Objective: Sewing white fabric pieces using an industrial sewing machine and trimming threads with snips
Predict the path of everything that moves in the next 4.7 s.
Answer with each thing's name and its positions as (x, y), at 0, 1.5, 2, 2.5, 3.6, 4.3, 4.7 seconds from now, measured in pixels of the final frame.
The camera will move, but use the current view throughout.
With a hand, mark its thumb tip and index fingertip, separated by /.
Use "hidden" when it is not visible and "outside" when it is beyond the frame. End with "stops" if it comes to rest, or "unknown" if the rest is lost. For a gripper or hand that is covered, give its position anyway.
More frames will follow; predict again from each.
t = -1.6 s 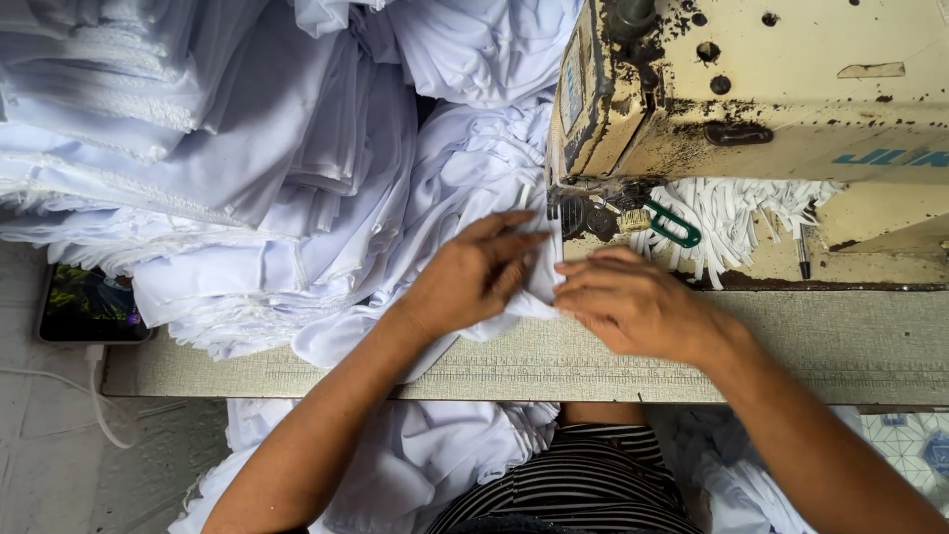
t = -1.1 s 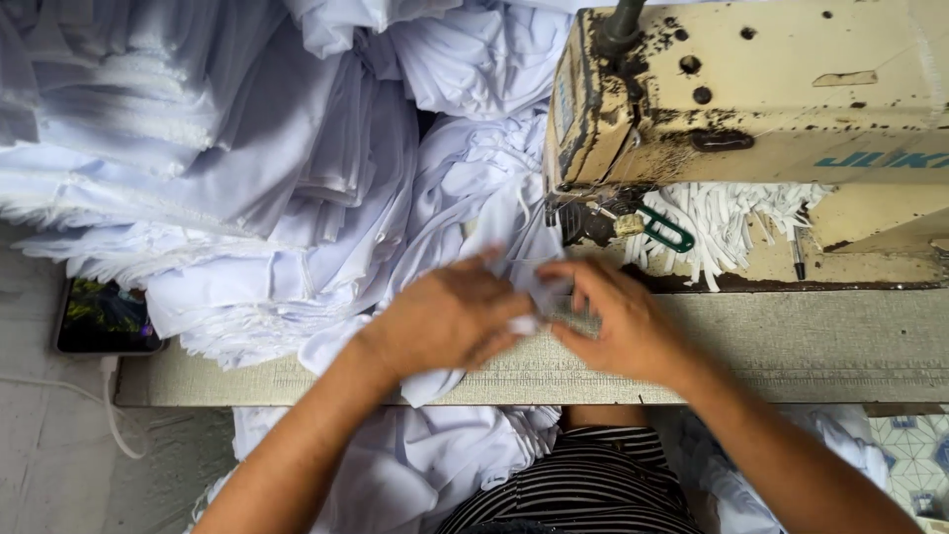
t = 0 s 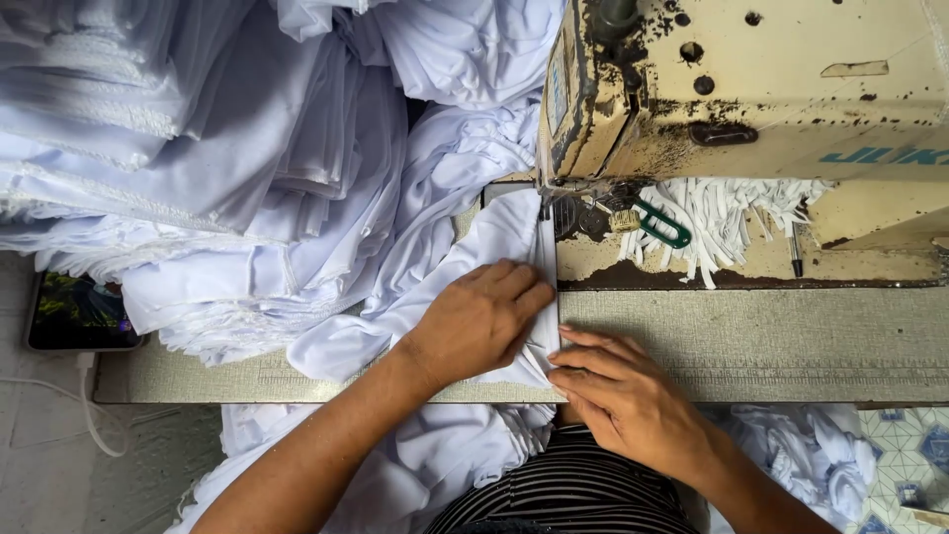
white fabric piece: (467, 274) (477, 297) (469, 271) (469, 230) (481, 252) (471, 270) (470, 266)
left hand: (541, 317)/(551, 300) (564, 401)/(548, 393) (543, 327)/(524, 320) (530, 274)/(539, 254) (528, 296)/(556, 269) (535, 308)/(528, 294) (540, 300)/(553, 287)
right hand: (564, 394)/(550, 374) (575, 366)/(571, 348) (554, 397)/(541, 381) (557, 324)/(543, 314) (563, 354)/(550, 346) (550, 389)/(538, 371) (559, 358)/(544, 348)

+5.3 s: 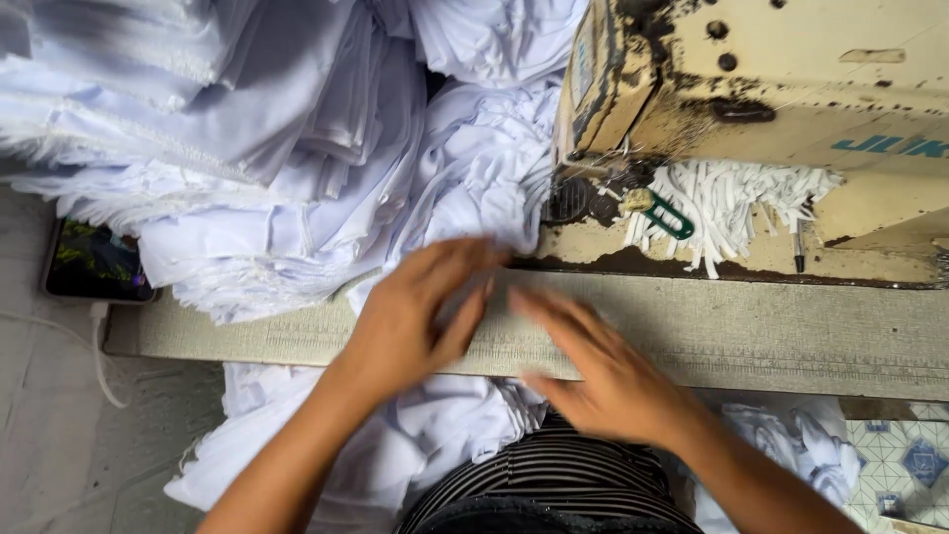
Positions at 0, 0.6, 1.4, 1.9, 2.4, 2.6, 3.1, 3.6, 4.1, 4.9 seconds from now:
white fabric piece: hidden (397, 445) (361, 503) (459, 415) (478, 489) (416, 483) (492, 475) (536, 433) (601, 349) (576, 308)
left hand: (483, 290)/(504, 253) (517, 467)/(468, 460) (262, 516)/(287, 526) outside (373, 511)/(379, 496) outside/(208, 483) outside (600, 517)/(595, 397) (560, 269)/(561, 268) (540, 184)/(548, 172)
right hand: (523, 382)/(516, 299) (496, 481)/(479, 412) (504, 510)/(500, 470) (515, 444)/(525, 442) (594, 508)/(587, 507) (640, 468)/(612, 427) (574, 529)/(548, 498) outside/(577, 464) (623, 264)/(622, 263) (693, 198)/(699, 186)

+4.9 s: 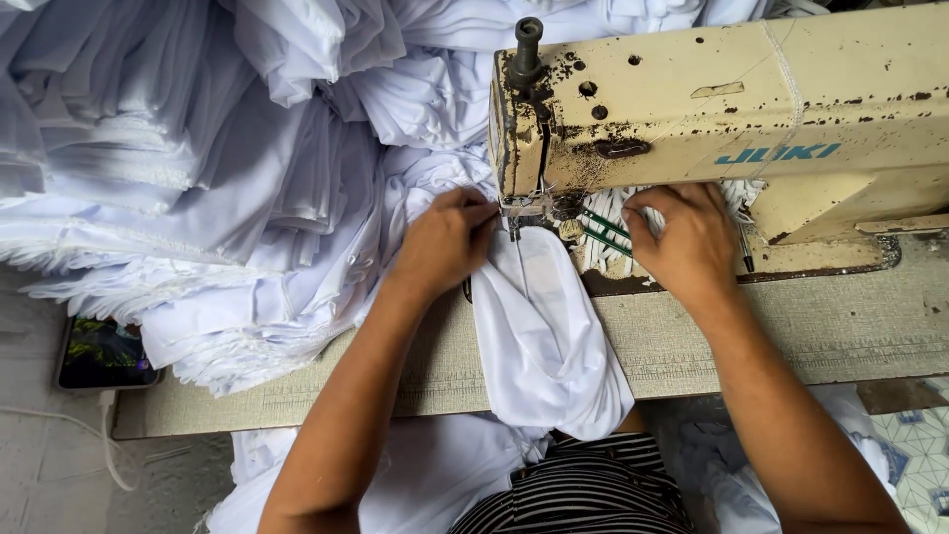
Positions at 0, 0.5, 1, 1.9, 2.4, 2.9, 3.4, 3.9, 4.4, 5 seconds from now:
white elastic strip: hidden (589, 280) (544, 529) (490, 386) (478, 354) (497, 410) (483, 410) (528, 317) (535, 335) (526, 310)
left hand: (491, 225)/(498, 213) (617, 418)/(622, 338) (564, 519)/(584, 512) (359, 432)/(362, 426) (291, 399)/(298, 390) (510, 396)/(512, 353) (513, 386)/(518, 347) (508, 277)/(514, 273) (509, 274)/(511, 268) (487, 272)/(510, 264)
right hand: (632, 218)/(635, 207) (605, 408)/(581, 385) (556, 521)/outside (629, 367)/(618, 346) (647, 322)/(645, 315) (521, 404)/(522, 389) (512, 392)/(513, 377) (529, 280)/(528, 276) (531, 270)/(534, 265) (556, 261)/(536, 269)

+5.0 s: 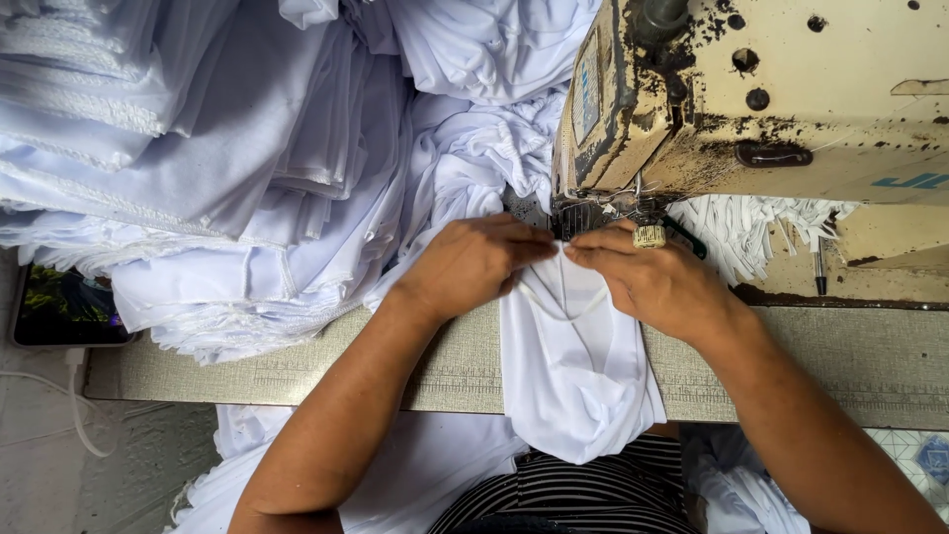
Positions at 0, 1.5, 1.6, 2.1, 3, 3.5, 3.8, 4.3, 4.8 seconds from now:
white fabric piece: (578, 356) (598, 368) (599, 365) (531, 360) (539, 373) (517, 315) (513, 371) (486, 339) (480, 313)
white elastic strip: (564, 311) hidden hidden hidden hidden (526, 267) hidden hidden hidden
green thread snips: (681, 233) (681, 233) (681, 233) (656, 216) (679, 236) (707, 246) stops
left hand: (523, 262)/(551, 255) (599, 281)/(580, 214) (596, 281)/(583, 215) (544, 250)/(546, 235) (553, 324)/(554, 276) (401, 358)/(439, 309) (555, 286)/(545, 259) (554, 452)/(578, 414) (539, 333)/(553, 308)
right hand: (607, 260)/(580, 265) (881, 246)/(879, 248) (776, 253)/(785, 234) (664, 230)/(679, 231) (648, 268)/(678, 217) (557, 379)/(558, 366) (530, 421)/(542, 409) (594, 405)/(594, 333) (562, 423)/(550, 405)

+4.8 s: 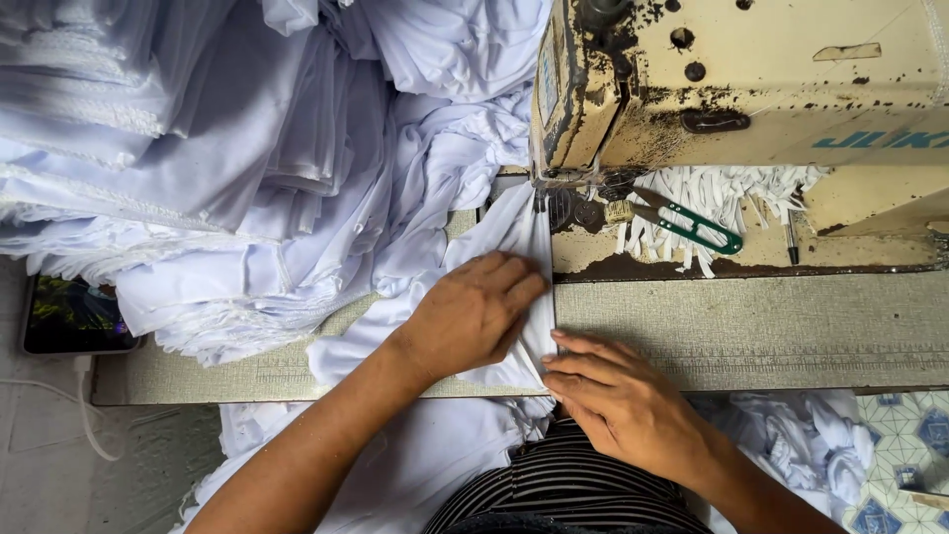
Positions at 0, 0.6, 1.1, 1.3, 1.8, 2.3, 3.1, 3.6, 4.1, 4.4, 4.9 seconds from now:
white fabric piece: (467, 282) (471, 241) (484, 239) (462, 261) (479, 302) (472, 269) (486, 232) (493, 298) (474, 304) (472, 272) (467, 244)
left hand: (529, 311)/(542, 286) (512, 243)/(527, 226) (520, 325)/(515, 306) (581, 307)/(563, 286) (556, 420)/(574, 377) (535, 316)/(530, 302) (486, 266)/(493, 250) (552, 277)/(537, 235) (539, 413)/(587, 385) (539, 330)/(523, 323) (524, 281)/(544, 258)
right hand: (556, 396)/(543, 378) (556, 287)/(539, 280) (546, 321)/(535, 287) (530, 396)/(524, 385) (581, 371)/(576, 305) (559, 385)/(550, 373) (555, 260)/(528, 245) (529, 402)/(536, 385) (582, 386)/(568, 341) (554, 397)/(545, 383) (559, 332)/(542, 323)

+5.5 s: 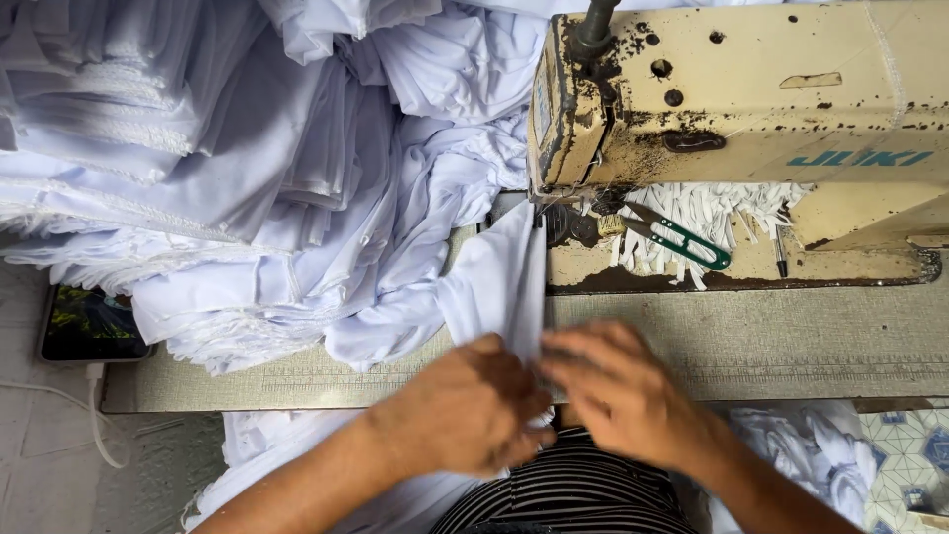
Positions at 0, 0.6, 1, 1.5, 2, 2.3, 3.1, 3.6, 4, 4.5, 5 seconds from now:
white fabric piece: (467, 297) (469, 262) (476, 245) (473, 282) (481, 240) (436, 224) (435, 286) stops
white fabric piece: hidden hidden hidden hidden hidden (386, 484) (389, 497) (438, 491) outside outside (496, 532)
left hand: (547, 426)/(524, 406) (531, 307)/(553, 277) (470, 312)/(504, 276) (533, 317)/(548, 294) (510, 242)/(516, 228) (498, 258)/(498, 246) (512, 495)/(489, 482) (428, 483)/(441, 490) outside outside outside
right hand: (561, 378)/(550, 372) (554, 368)/(544, 356) (545, 283)/(531, 270) (549, 397)/(536, 378) (541, 300)/(524, 291) (506, 341)/(492, 273) (520, 516)/(496, 429) (503, 478)/(509, 447) outside/(476, 525) outside/(525, 497) outside

